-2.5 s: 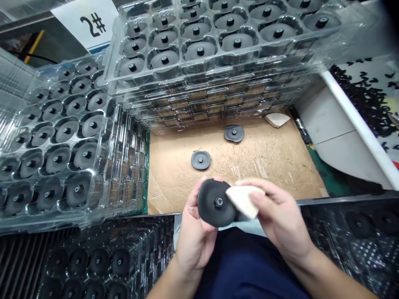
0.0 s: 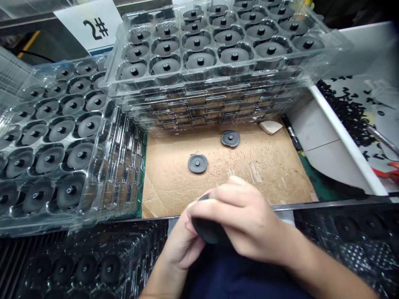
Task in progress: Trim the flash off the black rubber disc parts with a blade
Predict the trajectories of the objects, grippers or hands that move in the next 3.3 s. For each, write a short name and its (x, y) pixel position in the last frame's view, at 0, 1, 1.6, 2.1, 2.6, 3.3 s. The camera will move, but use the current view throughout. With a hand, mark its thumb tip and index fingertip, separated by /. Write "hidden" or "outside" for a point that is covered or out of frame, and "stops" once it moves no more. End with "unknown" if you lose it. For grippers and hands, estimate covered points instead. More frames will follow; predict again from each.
black rubber disc: (207, 223) (203, 209) (213, 237) (214, 222) (213, 226) (211, 233)
white wedge-shaped sponge: hidden (202, 212) (221, 194) (231, 184) (204, 218) (228, 205)
left hand: (203, 219)/(211, 191) (207, 217)/(203, 188) (217, 217)/(218, 199) (195, 223)/(214, 195) (212, 221)/(217, 196) (195, 250)/(207, 202)
right hand: (218, 216)/(197, 217) (204, 212)/(186, 208) (212, 226)/(190, 237) (236, 184)/(223, 177) (229, 220)/(204, 221) (224, 207)/(214, 203)

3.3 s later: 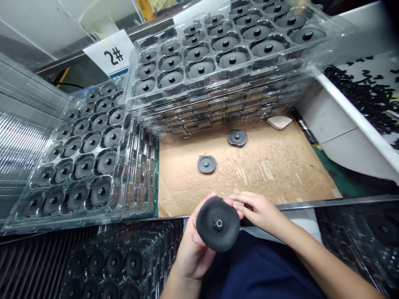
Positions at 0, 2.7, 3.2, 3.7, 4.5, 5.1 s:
black rubber disc: hidden outside outside (343, 86) (192, 201) (200, 204)
white wedge-shaped sponge: (238, 203) hidden hidden (229, 192) (220, 193) hidden
left hand: (202, 238)/(213, 198) outside unknown

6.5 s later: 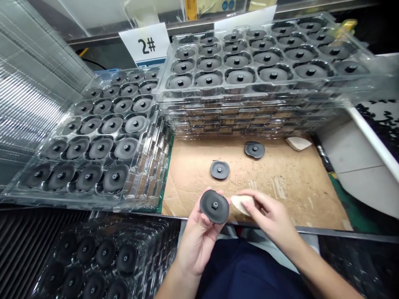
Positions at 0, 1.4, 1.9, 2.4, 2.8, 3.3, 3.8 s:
black rubber disc: (214, 206) hidden (248, 228) (234, 208) (234, 205) (237, 213) (243, 223)
white wedge-shaped sponge: (242, 203) (233, 218) (247, 200) (251, 193) (259, 197) (231, 227) (247, 192)
right hand: (240, 202)/(233, 199) (256, 221)/(235, 228) (254, 195)/(248, 186) (252, 195)/(247, 185) (256, 198)/(245, 189) (253, 222)/(235, 217) (259, 188)/(243, 183)

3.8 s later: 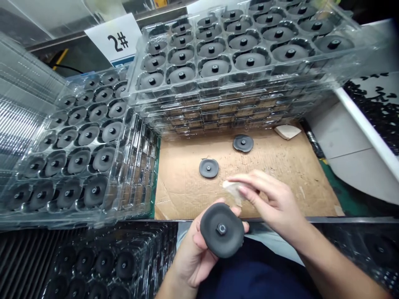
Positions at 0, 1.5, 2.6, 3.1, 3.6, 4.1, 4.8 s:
black rubber disc: (222, 230) (220, 222) (210, 229) (215, 220) (216, 221) (216, 216) (218, 213)
white wedge-shaped sponge: (234, 191) (208, 200) (204, 206) (216, 200) (246, 191) (219, 205) (210, 234)
left hand: (203, 237)/(223, 203) (204, 232)/(218, 193) (221, 224)/(221, 204) (211, 233)/(216, 198) (214, 231)/(217, 198) (215, 231)/(211, 194) (220, 234)/(213, 198)
right hand: (240, 190)/(224, 186) (232, 206)/(211, 206) (220, 223)/(202, 212) (242, 197)/(219, 200) (244, 197)/(231, 189) (235, 218)/(219, 203) (232, 245)/(211, 235)

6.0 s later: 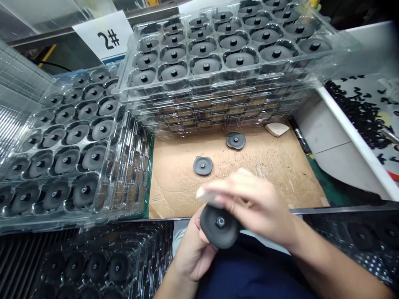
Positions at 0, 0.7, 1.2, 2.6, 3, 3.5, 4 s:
black rubber disc: (220, 223) (204, 202) (206, 203) (217, 227) (215, 225) (216, 255) (200, 211)
white wedge-shaped sponge: (209, 197) (206, 220) (203, 218) (209, 205) (241, 205) (203, 229) (248, 217)
left hand: (223, 225)/(217, 198) (203, 210)/(198, 187) (214, 215)/(199, 186) (220, 232)/(221, 209) (197, 234)/(221, 200) (201, 236)/(222, 204) (196, 232)/(196, 189)
right hand: (220, 202)/(202, 201) (216, 225)/(197, 219) (216, 224)/(199, 219) (224, 206)/(202, 209) (243, 203)/(232, 197) (218, 227)/(201, 229) (247, 207)/(234, 200)

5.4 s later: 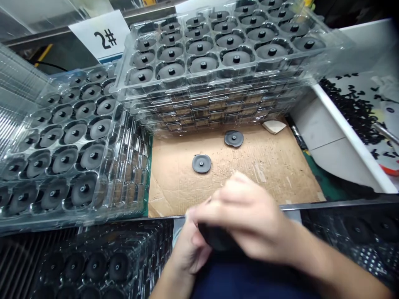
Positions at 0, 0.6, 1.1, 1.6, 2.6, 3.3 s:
black rubber disc: hidden (208, 213) (199, 200) (208, 210) (215, 245) (217, 215)
white wedge-shaped sponge: hidden (238, 212) (226, 192) (202, 197) hidden (224, 186)
right hand: (217, 216)/(196, 216) (247, 213)/(228, 202) (233, 194)/(222, 193) (221, 195)/(207, 185) (214, 215)/(197, 222) (235, 198)/(226, 194)

